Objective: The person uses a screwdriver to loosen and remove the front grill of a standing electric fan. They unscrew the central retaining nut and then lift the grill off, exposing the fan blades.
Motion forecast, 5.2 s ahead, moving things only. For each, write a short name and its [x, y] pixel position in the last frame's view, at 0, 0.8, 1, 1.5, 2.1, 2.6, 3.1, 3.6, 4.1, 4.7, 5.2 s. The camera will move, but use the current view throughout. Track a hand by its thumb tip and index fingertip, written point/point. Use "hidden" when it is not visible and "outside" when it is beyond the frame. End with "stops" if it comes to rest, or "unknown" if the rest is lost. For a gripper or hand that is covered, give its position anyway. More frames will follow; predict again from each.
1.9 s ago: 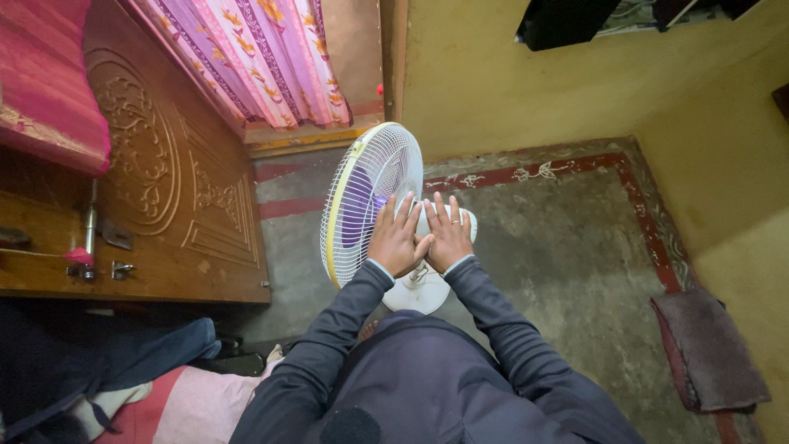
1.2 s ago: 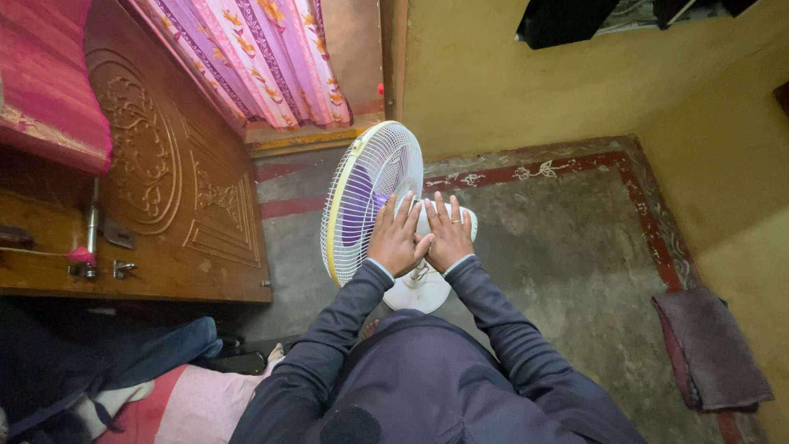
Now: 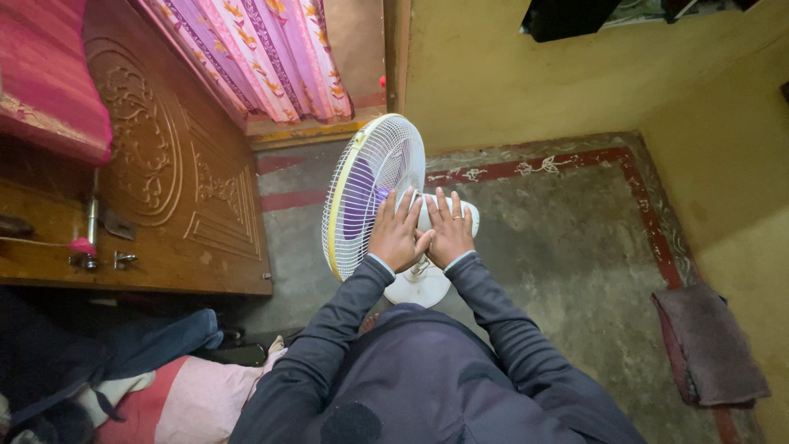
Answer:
left hand: [432, 233]/[418, 197] [431, 233]/[418, 198] [432, 233]/[418, 197] [411, 211]/[405, 184] [379, 207]/[394, 183] [376, 206]/[393, 182] [379, 208]/[397, 184] [384, 209]/[400, 185] [407, 218]/[417, 194] [420, 227]/[430, 201] [418, 227]/[429, 201]
right hand: [415, 231]/[428, 196] [414, 232]/[428, 197] [414, 233]/[428, 197] [454, 185]/[423, 176] [460, 187]/[417, 173] stops

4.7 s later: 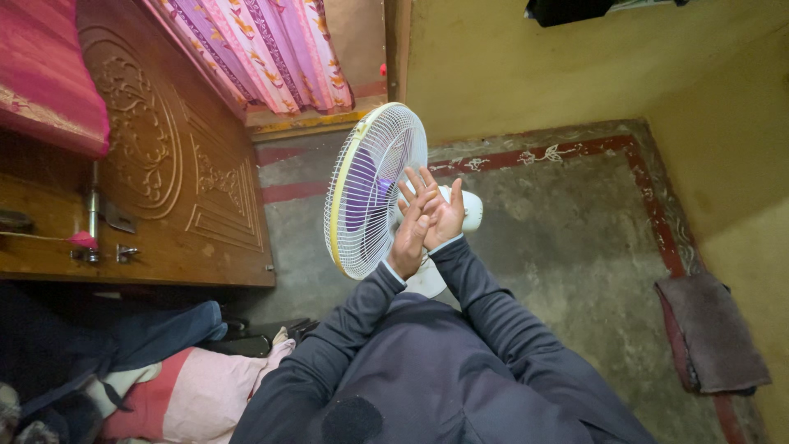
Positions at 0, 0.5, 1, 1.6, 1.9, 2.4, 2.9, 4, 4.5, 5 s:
left hand: [423, 219]/[433, 192] [421, 218]/[432, 192] [422, 217]/[432, 191] [410, 208]/[418, 182] [423, 210]/[410, 185] [435, 217]/[414, 186] [437, 220]/[415, 188] stops
right hand: [463, 181]/[420, 167] [461, 182]/[420, 168] [461, 181]/[420, 169] [460, 182]/[420, 170] [411, 194]/[407, 178] [398, 213]/[402, 182] [399, 218]/[402, 186] [400, 214]/[403, 184] stops

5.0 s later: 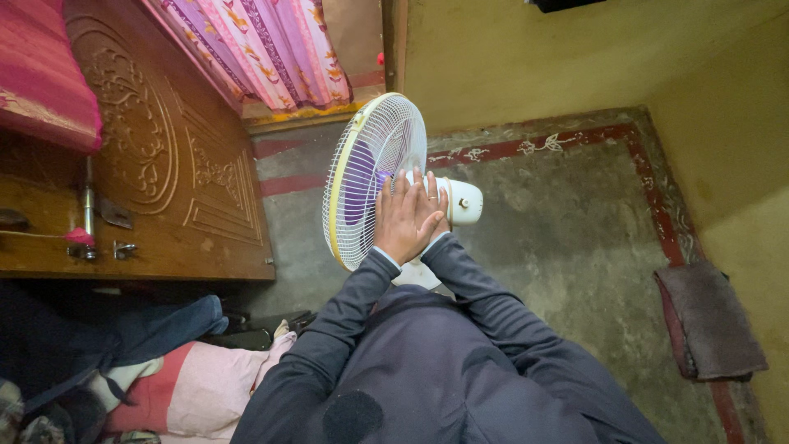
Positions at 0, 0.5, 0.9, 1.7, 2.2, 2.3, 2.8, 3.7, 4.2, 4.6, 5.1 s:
white standing fan with purple blades: [391, 186] [391, 186] [391, 186] [391, 186] [386, 190] [384, 191] [380, 195] [380, 204] [388, 205] [425, 218] [475, 246]
left hand: [439, 216]/[415, 183] [439, 220]/[417, 185] [436, 228]/[414, 193] [444, 233]/[429, 193] [452, 215]/[436, 196] [451, 214]/[434, 203] [440, 227]/[429, 214] [441, 236]/[430, 230] [445, 239]/[431, 227] [484, 259]/[463, 249] [540, 287]/[520, 276]
right hand: [402, 202]/[405, 174] [403, 206]/[407, 177] [406, 217]/[415, 185] [418, 230]/[435, 199] [484, 247]/[494, 214] [491, 249]/[495, 220] [449, 257]/[450, 232] [439, 251]/[446, 245] [457, 255]/[479, 231] [514, 261]/[530, 222] [592, 299]/[599, 258]

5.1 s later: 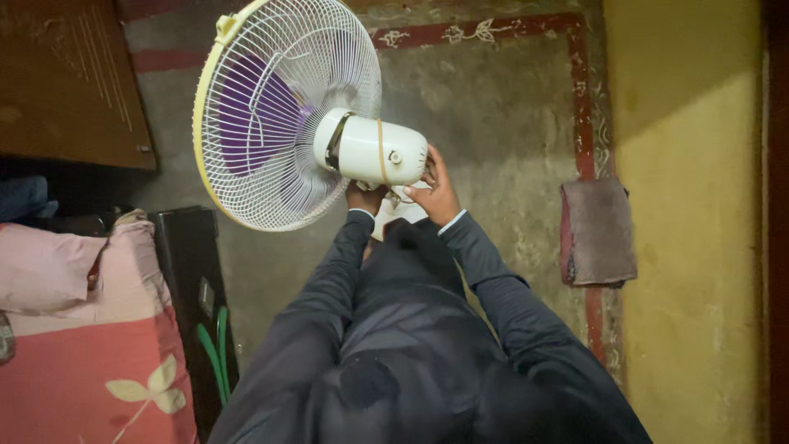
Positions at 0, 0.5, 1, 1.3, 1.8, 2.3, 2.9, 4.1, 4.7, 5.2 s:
white standing fan with purple blades: [318, 132] [409, 172] [434, 217] [437, 224] [443, 224] [448, 225] [461, 234] [460, 250] stops
beige fan power cord: [381, 153] [381, 153] [381, 153] [381, 153] [381, 153] [381, 153] [555, 279] [569, 265] [560, 290] [576, 314]
left hand: [389, 183]/[372, 170] [458, 211]/[435, 197] [475, 237]/[456, 230] [481, 245]/[460, 235] [488, 243]/[465, 233] [490, 249]/[474, 243] [498, 256]/[481, 248] [532, 279]/[531, 274] [553, 284]/[545, 272] [526, 294]/[526, 290]
right hand: [407, 192]/[429, 148] [490, 226]/[514, 187] [523, 263]/[532, 226] [526, 273]/[534, 237] [514, 277]/[519, 247] [498, 279]/[496, 263] [545, 300]/[540, 290] [564, 265]/[563, 249] [552, 279]/[545, 267] [575, 276]/[570, 268]

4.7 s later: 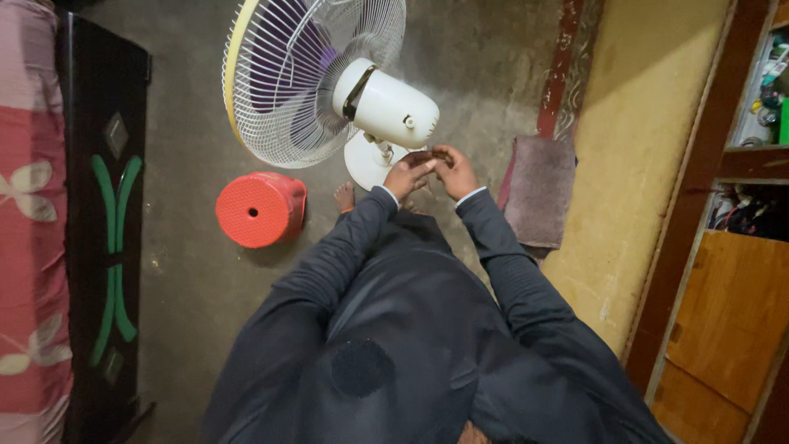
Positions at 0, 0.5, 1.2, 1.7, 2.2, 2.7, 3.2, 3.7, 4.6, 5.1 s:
beige fan power cord: [427, 158] [437, 190] [486, 188] [486, 188] hidden hidden hidden hidden hidden hidden
left hand: [429, 163]/[431, 155] [406, 175]/[411, 176] [464, 176]/[474, 155] [546, 178]/[544, 138] [598, 112]/[604, 71] outside outside outside outside outside
right hand: [434, 162]/[431, 149] [454, 158]/[452, 151] [475, 187]/[499, 151] [562, 189]/[573, 158] [622, 127]/[634, 102] [715, 17]/outside outside outside outside outside

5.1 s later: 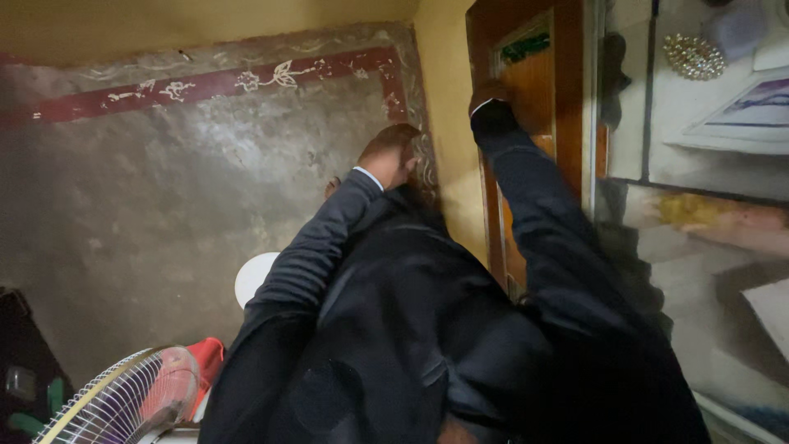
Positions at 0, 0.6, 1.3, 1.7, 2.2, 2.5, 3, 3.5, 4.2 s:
orange wooden sliding cabinet door: [530, 136] [531, 203] [544, 171] stops
left hand: [414, 160]/[416, 134] [430, 162]/[432, 135] [403, 167]/[400, 140] [391, 172]/[387, 148] [385, 172]/[381, 150] [381, 168]/[378, 146] [377, 168]/[372, 146] [374, 174]/[370, 152] [373, 140]/[372, 124]
right hand: [478, 93]/[486, 90] [487, 110]/[492, 112] [553, 18]/[538, 13] [554, 27]/[541, 20] [543, 65]/[534, 59] [538, 69]/[530, 63] [544, 32]/[537, 27] [529, 41]/[524, 38] [377, 168]/[374, 162]

